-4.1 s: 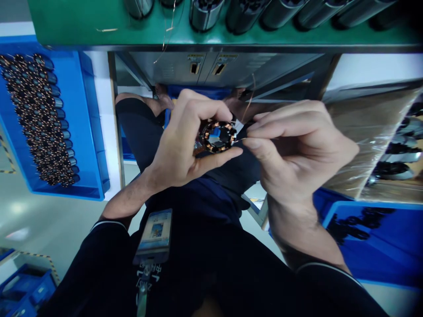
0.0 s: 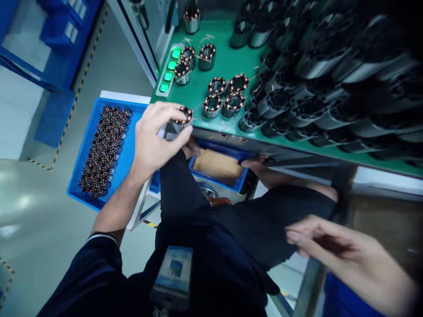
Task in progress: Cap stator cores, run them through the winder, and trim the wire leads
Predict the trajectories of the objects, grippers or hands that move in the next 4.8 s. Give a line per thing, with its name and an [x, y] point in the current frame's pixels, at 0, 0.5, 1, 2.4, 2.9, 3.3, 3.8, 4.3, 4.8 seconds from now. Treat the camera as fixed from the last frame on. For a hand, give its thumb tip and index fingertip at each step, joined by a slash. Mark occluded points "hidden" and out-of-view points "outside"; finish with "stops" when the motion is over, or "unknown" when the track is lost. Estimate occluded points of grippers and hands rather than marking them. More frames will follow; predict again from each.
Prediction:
copper-wound stator core: [183, 118] [198, 88] stops
copper-wound stator core: [182, 71] [181, 72] [240, 169] [293, 200] [283, 206] [264, 203] [270, 212] [266, 194] [259, 199]
left hand: [190, 128]/[189, 124] [185, 91]/[180, 71] [236, 186]/[242, 133] [255, 185]/[247, 185] [251, 185]/[244, 189] [274, 224]/[283, 192] [273, 216]/[288, 203] [289, 203]/[277, 185] [304, 216]/[292, 179]
right hand: [276, 232]/[278, 235] [248, 247]/[249, 251] [262, 213]/[260, 181] [296, 208]/[296, 188] [283, 216]/[288, 193] [265, 224]/[282, 181] [285, 205]/[284, 203] [281, 208]/[278, 205] [268, 206]/[257, 192]

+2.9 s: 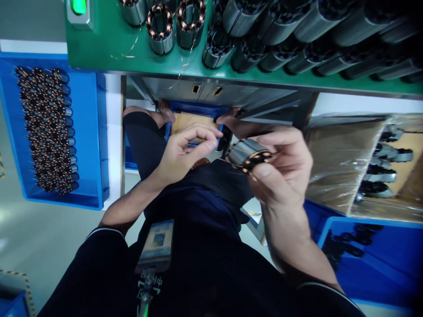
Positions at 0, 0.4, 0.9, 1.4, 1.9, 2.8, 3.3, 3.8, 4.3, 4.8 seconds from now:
copper-wound stator core: [250, 156] [229, 160] [236, 167] [231, 147] [225, 155] [223, 167] [230, 178] [224, 172] [220, 172] [224, 178]
left hand: [217, 142]/[213, 147] [241, 178]/[249, 140] [241, 170]/[255, 151] [256, 151]/[242, 133] [270, 162]/[258, 124] [230, 179]/[226, 149] [229, 181]/[253, 176] [223, 184]/[240, 170] [225, 183]/[232, 175] [222, 187]/[231, 188]
right hand: [250, 167]/[255, 141] [232, 180]/[248, 128] [251, 155]/[251, 152] [248, 159]/[245, 157] [235, 161]/[224, 148] [229, 177]/[235, 172] [272, 184]/[265, 173] [242, 187]/[273, 186] [238, 183]/[260, 193] [236, 198]/[249, 197]

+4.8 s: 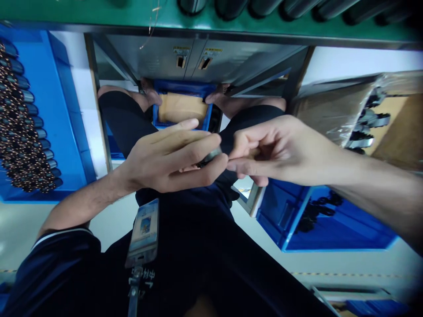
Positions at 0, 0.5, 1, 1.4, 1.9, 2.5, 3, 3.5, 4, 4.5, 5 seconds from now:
copper-wound stator core: [210, 156] [21, 11] outside stops
copper-wound stator core: hidden outside outside hidden [203, 120] [275, 104] [274, 122] [238, 128] [225, 134] [211, 131] [209, 124]
left hand: [208, 166]/[217, 166] [65, 39]/[56, 29] outside outside [206, 151]/[222, 98] [189, 124]/[186, 125] [207, 111]/[201, 118] [216, 117]/[208, 125] [240, 145]/[250, 91] [234, 135]/[228, 117] [242, 150]/[223, 106]
right hand: [222, 176]/[236, 173] [221, 164]/[210, 152] [212, 176]/[201, 168] [193, 186]/[184, 182] [202, 125]/[211, 57] [279, 95]/[281, 62] [269, 122]/[280, 86] [232, 150]/[265, 92] [220, 157]/[247, 74] [313, 96]/[288, 103] [232, 135]/[237, 130]

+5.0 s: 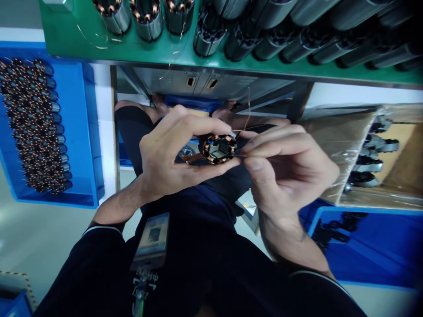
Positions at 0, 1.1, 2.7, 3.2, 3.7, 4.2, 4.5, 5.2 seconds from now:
copper-wound stator core: [219, 147] [216, 152] [208, 172] [202, 173] [72, 20] [85, 15] stops
copper-wound stator core: outside outside outside outside outside outside hidden [237, 146]
left hand: [248, 173]/[232, 134] [247, 153]/[240, 126] [215, 187]/[221, 170] [209, 184]/[215, 169] [83, 35]/[78, 33] outside unknown
right hand: [239, 158]/[243, 154] [221, 147]/[214, 144] [234, 192]/[266, 196] unknown

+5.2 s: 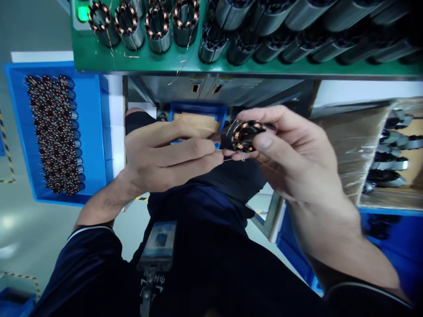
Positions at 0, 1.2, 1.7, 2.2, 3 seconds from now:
copper-wound stator core: [242, 137] [239, 152] [225, 159] [221, 146] [215, 152]
left hand: [212, 165]/[219, 174] [217, 142]/[213, 149] [232, 170]/[226, 154] [242, 153]/[234, 126] [240, 162]/[228, 137]
right hand: [249, 136]/[244, 115] [245, 159]/[248, 122] [216, 169]/[226, 130] [234, 161]/[233, 142] [223, 154]/[220, 141]

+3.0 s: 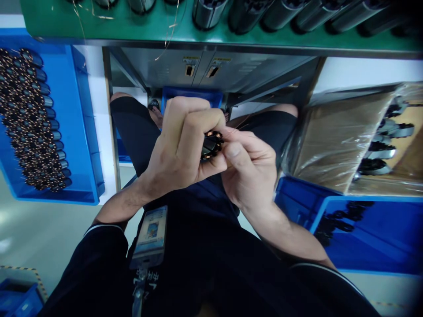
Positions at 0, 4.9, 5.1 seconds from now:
copper-wound stator core: [211, 145] [171, 137] [190, 139]
left hand: [240, 159]/[226, 128] [197, 142]/[175, 143] [216, 143]/[196, 146]

